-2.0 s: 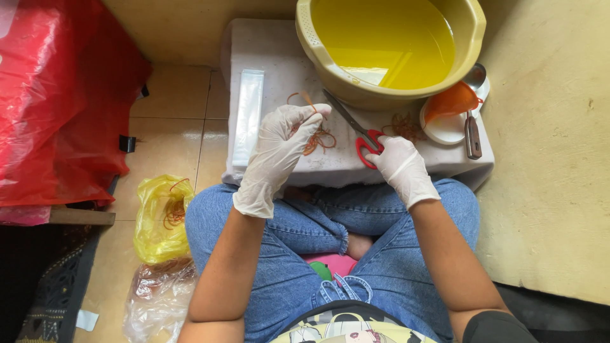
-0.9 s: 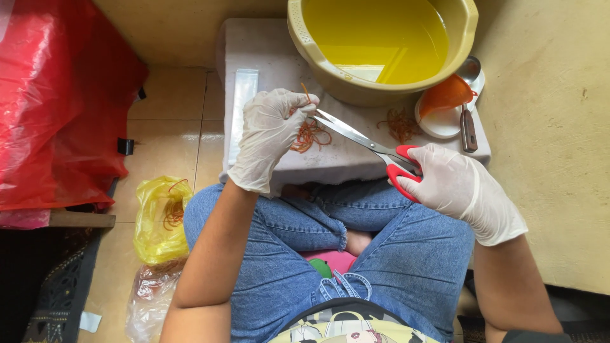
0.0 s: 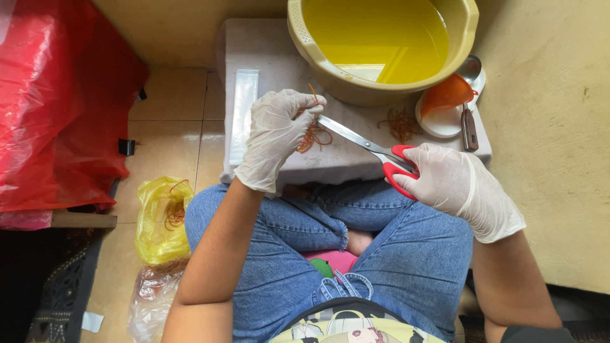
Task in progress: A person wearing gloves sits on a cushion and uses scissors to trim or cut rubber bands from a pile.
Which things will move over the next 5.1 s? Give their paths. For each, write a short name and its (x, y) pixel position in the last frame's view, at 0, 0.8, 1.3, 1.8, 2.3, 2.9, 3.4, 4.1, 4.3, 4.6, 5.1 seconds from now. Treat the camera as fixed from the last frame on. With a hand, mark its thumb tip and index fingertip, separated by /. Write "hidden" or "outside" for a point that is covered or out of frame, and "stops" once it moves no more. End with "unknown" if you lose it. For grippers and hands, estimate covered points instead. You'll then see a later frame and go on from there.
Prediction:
red-handled scissors: (372, 147) (391, 146) (440, 155) (461, 153) (421, 171) (358, 134) (322, 106) (334, 118) stops
orange rubber band: (315, 97) (317, 97) (385, 121) hidden hidden hidden hidden hidden hidden hidden hidden
left hand: (317, 110)/(324, 103) (326, 105)/(329, 102) (380, 125)/(379, 125) (393, 120)/(393, 119) (347, 139)/(338, 120) (263, 144)/(247, 124) (244, 166)/(210, 144) (262, 163)/(236, 142) (257, 159)/(224, 140) (247, 193)/(297, 129) (356, 200)/(359, 177)
right hand: (388, 171)/(397, 152) (406, 168)/(426, 177) (448, 174)/(467, 185) (466, 169)/(484, 185) (429, 188)/(456, 207) (365, 155)/(383, 160) (325, 129)/(331, 116) (270, 122)/(281, 103) (277, 123)/(279, 102) (300, 177)/(282, 127) (382, 198)/(372, 147)

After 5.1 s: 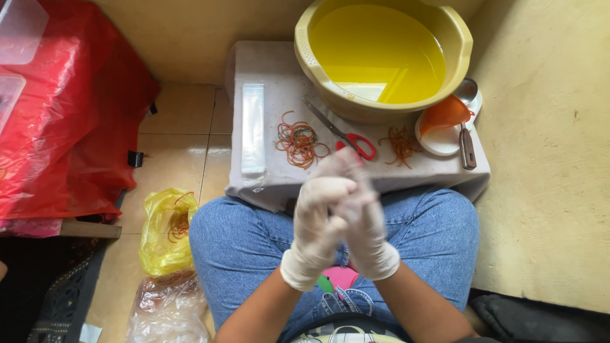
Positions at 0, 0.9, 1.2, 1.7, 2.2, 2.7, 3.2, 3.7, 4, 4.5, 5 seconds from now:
narrow clear plastic bag: hidden hidden hidden (251, 131) (321, 171) (336, 195) (334, 169) (346, 158) (352, 157) (358, 191) (360, 178)
left hand: (353, 209)/(356, 187) (285, 176)/(282, 172) (254, 180)/(260, 163) (254, 179)/(246, 175) (326, 161)/(327, 143) (341, 160)/(341, 149) (291, 153)/(289, 147) (299, 173)/(301, 173) (305, 178)/(310, 175) (367, 185)/(370, 189) (358, 182)/(365, 182)
right hand: (378, 208)/(369, 159) (411, 162)/(409, 136) (409, 157)/(405, 135) (410, 158)/(402, 138) (335, 217)/(340, 139) (331, 196)/(334, 187) (374, 177)/(380, 165) (383, 138)/(391, 130) (392, 129)/(394, 126) (355, 183)/(353, 176) (373, 169)/(372, 154)

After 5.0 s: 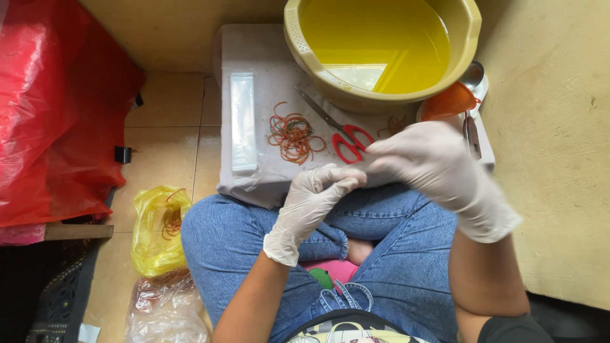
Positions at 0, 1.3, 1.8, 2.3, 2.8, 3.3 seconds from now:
red-handled scissors: (334, 124) (340, 128) (349, 137) (284, 121) (99, 108) (59, 140)
narrow clear plastic bag: (358, 177) (282, 186) (286, 185) (290, 195) (343, 162) (352, 162)
left hand: (356, 182)/(364, 180) (275, 157)/(286, 145) (287, 158)/(290, 143) (293, 161)/(297, 152) (339, 156)/(340, 145) (352, 157)/(357, 158)
right hand: (373, 169)/(371, 152) (356, 150)/(362, 149) (350, 163)/(368, 161) (298, 157)/(309, 163) (116, 155)/(147, 143) (76, 181)/(106, 165)

